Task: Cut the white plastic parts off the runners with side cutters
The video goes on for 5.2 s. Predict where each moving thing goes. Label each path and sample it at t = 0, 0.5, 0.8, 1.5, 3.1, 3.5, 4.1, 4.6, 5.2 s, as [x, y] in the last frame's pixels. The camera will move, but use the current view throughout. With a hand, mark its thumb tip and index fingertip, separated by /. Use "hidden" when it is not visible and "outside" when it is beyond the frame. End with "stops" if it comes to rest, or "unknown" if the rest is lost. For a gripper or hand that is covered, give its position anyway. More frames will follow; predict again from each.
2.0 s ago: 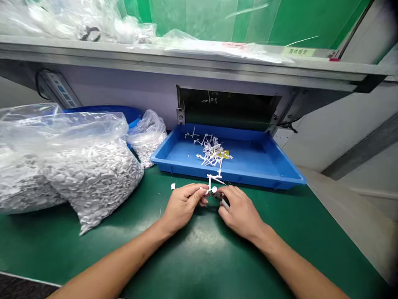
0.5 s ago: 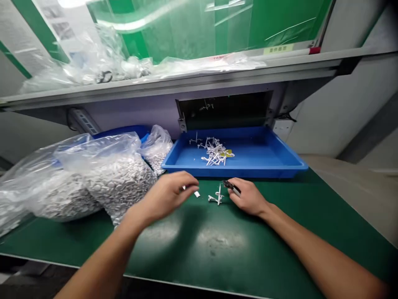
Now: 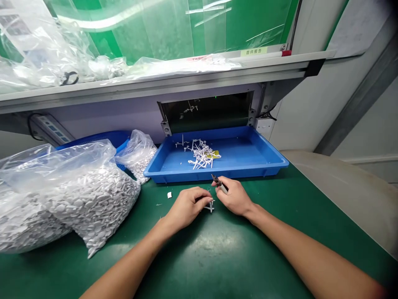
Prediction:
side cutters: [220, 184] [217, 185] [226, 175] [216, 197] hidden [275, 157] [233, 178] [228, 186] [228, 189]
white plastic runner: [210, 205] [207, 203] [203, 200] [202, 203] hidden hidden hidden hidden hidden
white plastic runner: hidden hidden hidden hidden hidden hidden [223, 171] [215, 171] [220, 176]
left hand: [211, 198]/[213, 201] [206, 195]/[210, 191] [199, 193]/[203, 190] [199, 195]/[204, 191] [130, 114]/[134, 123] unknown
right hand: [218, 189]/[213, 187] [208, 194]/[210, 198] [217, 186]/[214, 184] [216, 201]/[209, 198] unknown

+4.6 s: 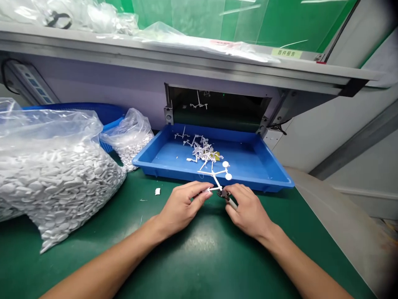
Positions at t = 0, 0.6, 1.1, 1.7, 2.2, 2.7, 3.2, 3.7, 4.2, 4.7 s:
side cutters: [228, 197] [226, 201] [224, 205] [224, 201] [230, 191] [230, 194] [241, 185] [224, 201] [222, 200] [230, 201]
white plastic runner: [215, 177] [220, 184] [194, 193] [186, 201] [205, 209] [224, 220] [216, 206] [219, 205] [219, 209] outside
square white plastic part: [208, 190] [212, 196] hidden hidden [157, 202] stops
round white plastic part: hidden hidden hidden hidden hidden hidden [207, 193] [209, 195] [208, 194] [183, 177]
left hand: [209, 194]/[216, 188] [213, 201]/[221, 196] unknown
right hand: [232, 204]/[223, 196] [230, 206]/[223, 199] [231, 210]/[227, 211] [230, 206]/[224, 204] [226, 200]/[219, 192] [218, 205]/[220, 205] [229, 195]/[224, 192] [227, 207]/[219, 196] [225, 209]/[220, 205] [230, 205]/[225, 201]

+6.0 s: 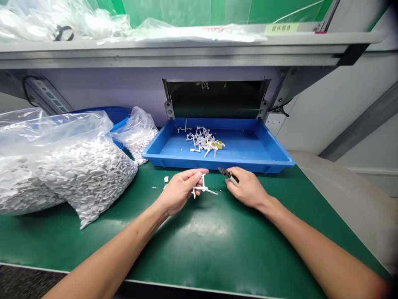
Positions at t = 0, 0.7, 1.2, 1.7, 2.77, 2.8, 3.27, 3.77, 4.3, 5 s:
side cutters: [228, 175] [221, 186] [222, 187] [222, 186] [221, 187] [221, 187] [222, 197] [213, 204] [217, 194] [215, 188]
white plastic runner: [203, 188] [206, 192] [207, 193] [208, 193] [209, 192] [209, 192] [207, 205] [156, 222] [162, 217] [327, 146]
small white plastic part: hidden [203, 181] [203, 183] [203, 182] [204, 181] [204, 181] [193, 171] hidden hidden hidden
left hand: [204, 174]/[208, 172] [208, 183]/[210, 175] [207, 186]/[209, 179] [206, 185]/[209, 180] [208, 183]/[210, 179] [208, 182]/[210, 178] [194, 171]/[196, 166] [124, 108]/[132, 108] [161, 219]/[168, 203] unknown
right hand: [230, 180]/[226, 177] [225, 190]/[218, 182] [225, 190]/[219, 185] [224, 191]/[217, 186] [221, 191]/[216, 189] [220, 191]/[216, 189] [219, 205]/[211, 201] [220, 207]/[211, 209] [225, 199]/[216, 195] [223, 196]/[218, 190]

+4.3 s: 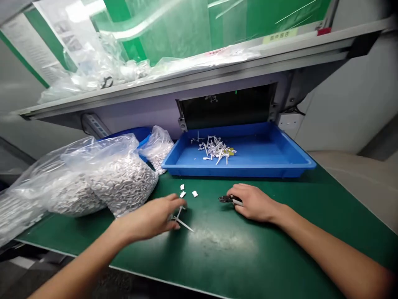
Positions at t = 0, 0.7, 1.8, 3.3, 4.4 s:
side cutters: [230, 199] [227, 193] [242, 168] [234, 189] [237, 187]
white plastic runner: [180, 219] [350, 143] hidden hidden hidden
white plastic runner: hidden hidden [226, 179] [239, 196] [235, 231]
square white plastic part: hidden hidden hidden [222, 188] [215, 182]
right hand: [238, 204]/[229, 200] [236, 201]/[231, 195] [235, 177]/[230, 168] [238, 193]/[231, 187] [242, 193]/[238, 192]

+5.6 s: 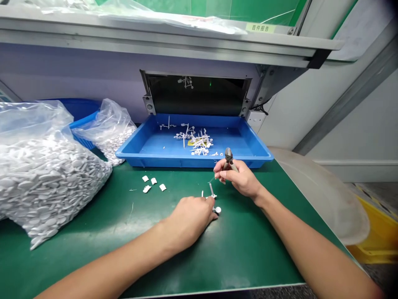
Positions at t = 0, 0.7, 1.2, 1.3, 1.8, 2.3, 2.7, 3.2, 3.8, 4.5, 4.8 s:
side cutters: [230, 160] [207, 184] [206, 187] [207, 187] [207, 185] [206, 188] [210, 183] [193, 193] [217, 166] [210, 172] [211, 173]
white plastic runner: [211, 197] [182, 168] [187, 176] [188, 176] [188, 170] [187, 171] [195, 182] [186, 179] [194, 175] [200, 180] [201, 177]
left hand: [218, 217]/[210, 214] [190, 184]/[187, 184] [194, 190]/[190, 192] [194, 190]/[190, 191] [191, 186]/[195, 184] [191, 187]/[195, 185] [186, 184]/[194, 183] [82, 102]/[82, 102] [199, 169]/[195, 172] [203, 180]/[209, 177] [202, 179]/[205, 180]
right hand: [221, 174]/[216, 170] [213, 190]/[203, 185] [212, 192]/[205, 185] [212, 192]/[207, 187] [212, 190]/[207, 186] [211, 193]/[209, 194] [208, 187]/[200, 181] [199, 195]/[188, 185] [214, 171]/[209, 167] [205, 178]/[201, 176] [207, 179]/[201, 175]

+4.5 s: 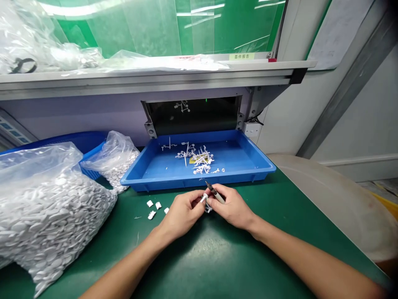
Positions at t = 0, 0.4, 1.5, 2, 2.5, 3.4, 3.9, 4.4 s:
side cutters: [215, 193] [216, 193] [218, 188] [214, 203] [211, 206] [211, 198] [212, 200] [229, 189]
white plastic runner: [206, 202] [206, 198] [198, 194] [202, 191] [205, 185] [201, 182] [200, 185] [201, 198]
small white plastic part: hidden hidden hidden hidden hidden [194, 193] [194, 196] [148, 170]
left hand: [209, 202]/[214, 198] [207, 200]/[211, 201] [205, 210]/[195, 203] [197, 195]/[196, 201] [198, 190]/[200, 193] [199, 197]/[198, 190] [198, 198]/[200, 194] [149, 177]/[147, 167]
right hand: [211, 199]/[207, 197] [213, 200]/[207, 196] [212, 198]/[208, 193] [214, 212]/[205, 208] [215, 214]/[205, 207] [216, 206]/[206, 197] [218, 206]/[209, 201] [220, 190]/[215, 184]

